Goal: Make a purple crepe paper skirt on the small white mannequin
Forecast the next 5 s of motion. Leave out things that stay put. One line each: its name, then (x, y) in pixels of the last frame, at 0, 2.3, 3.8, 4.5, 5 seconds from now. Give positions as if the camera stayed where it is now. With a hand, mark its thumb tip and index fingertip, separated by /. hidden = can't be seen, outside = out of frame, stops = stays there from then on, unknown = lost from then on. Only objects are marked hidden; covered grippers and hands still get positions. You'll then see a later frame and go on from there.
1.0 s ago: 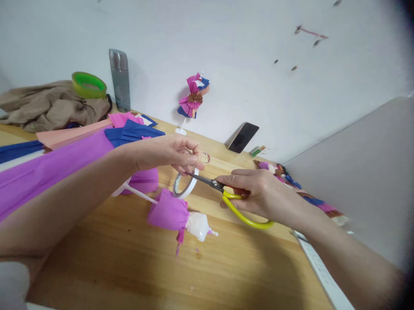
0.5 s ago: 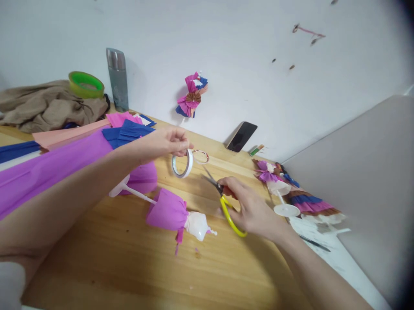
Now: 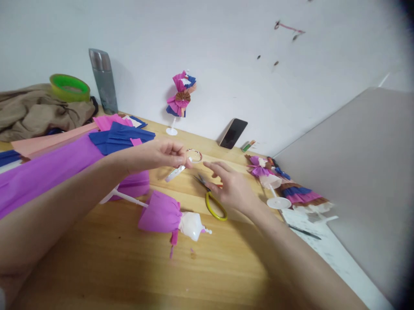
white tape roll: (175, 173) (209, 185) stops
right hand: (205, 186)/(197, 168) (201, 229)/(204, 237) (177, 237)/(186, 234) (176, 238)/(181, 235) (176, 241)/(180, 239)

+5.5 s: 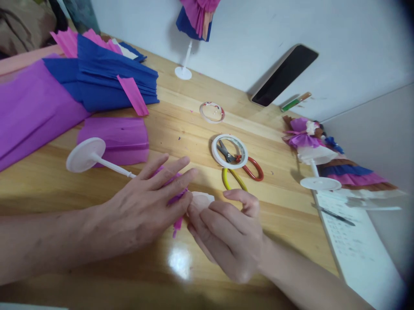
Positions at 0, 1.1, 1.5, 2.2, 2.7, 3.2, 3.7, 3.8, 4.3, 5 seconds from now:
small white mannequin with purple skirt: (171, 189) (168, 188) (168, 188) (167, 187) (168, 187) (168, 185) stops
left hand: (174, 210)/(184, 201) (173, 208)/(180, 203) (174, 207)/(180, 200) (173, 207)/(183, 201) (175, 207)/(184, 202) (174, 203)/(184, 202) (172, 198)/(184, 202) (174, 204)/(182, 205) (174, 219)/(178, 214) (168, 221)/(178, 214)
right hand: (190, 222)/(184, 223) (186, 223)/(183, 232) (185, 225)/(179, 231) (189, 213)/(183, 218) (190, 204)/(192, 215) (188, 199)/(196, 207) (190, 199)/(197, 202) (190, 199)/(197, 202) (188, 198)/(198, 205) (193, 174)/(187, 181)

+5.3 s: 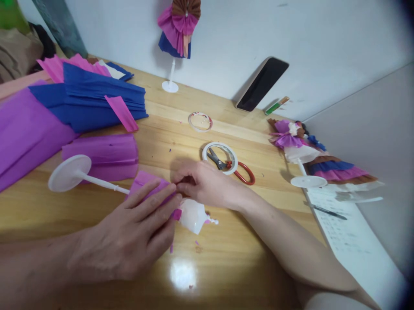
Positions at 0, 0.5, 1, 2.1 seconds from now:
left hand: (161, 241)/(173, 225) (155, 233)/(171, 223) (155, 227)/(171, 220) (155, 225)/(172, 217)
right hand: (178, 188)/(179, 197) (180, 191)/(180, 195) (180, 190)/(179, 196) (176, 190)/(168, 183)

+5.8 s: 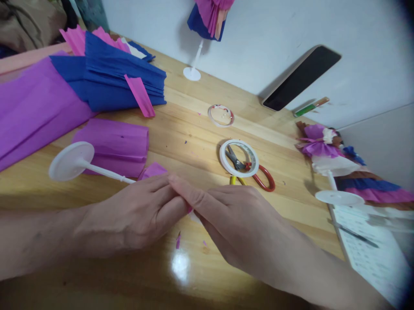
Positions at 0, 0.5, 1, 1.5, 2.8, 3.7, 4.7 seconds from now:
small white mannequin with purple skirt: (160, 183) (159, 183) (159, 186) (166, 191) hidden hidden (243, 166)
left hand: (180, 215)/(186, 217) (180, 212)/(183, 219) (179, 210)/(186, 220) (169, 215)/(196, 211) unknown
right hand: (201, 213)/(166, 180) (193, 203)/(163, 176) (191, 202)/(163, 174) (214, 162)/(202, 151) unknown

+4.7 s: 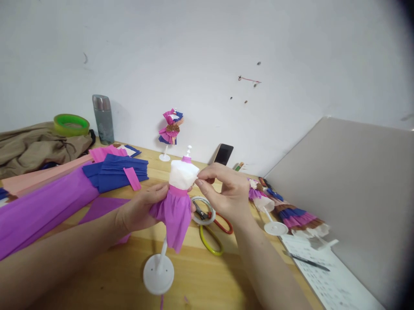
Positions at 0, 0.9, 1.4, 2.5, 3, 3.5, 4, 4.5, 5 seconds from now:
small white mannequin with purple skirt: (175, 212) (176, 215) (181, 223) (178, 221) (192, 213) (193, 201) (189, 197) (193, 195) (177, 211)
left hand: (165, 190)/(183, 199) (169, 192)/(185, 207) (179, 202)/(188, 208) (177, 197)/(188, 213) (185, 214)/(199, 214) (165, 204)/(178, 189) (163, 204)/(180, 186) (166, 203)/(172, 187) (188, 205)/(177, 204)
right hand: (195, 182)/(193, 190) (208, 182)/(204, 181) (199, 191)/(197, 187) (205, 178)/(199, 179) (203, 171)/(200, 174) (209, 165)/(207, 167) (207, 161)/(204, 165) (210, 160)/(207, 161) (189, 169)/(186, 172)

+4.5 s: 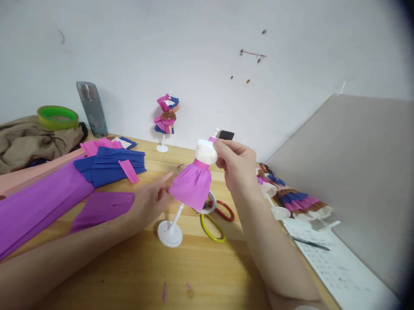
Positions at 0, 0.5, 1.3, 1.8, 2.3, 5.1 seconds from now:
small white mannequin with purple skirt: (191, 185) (175, 203) (160, 185) (166, 187) (169, 191) (165, 193)
left hand: (164, 195)/(169, 178) (187, 196)/(174, 195) (159, 166)/(171, 171) (160, 177)/(177, 170) (166, 184)/(182, 178) (165, 170)/(163, 180)
right hand: (209, 146)/(206, 148) (186, 157)/(183, 161) (174, 180)/(177, 185) (176, 179)/(179, 184) (175, 182)/(183, 187) (168, 186)/(160, 189)

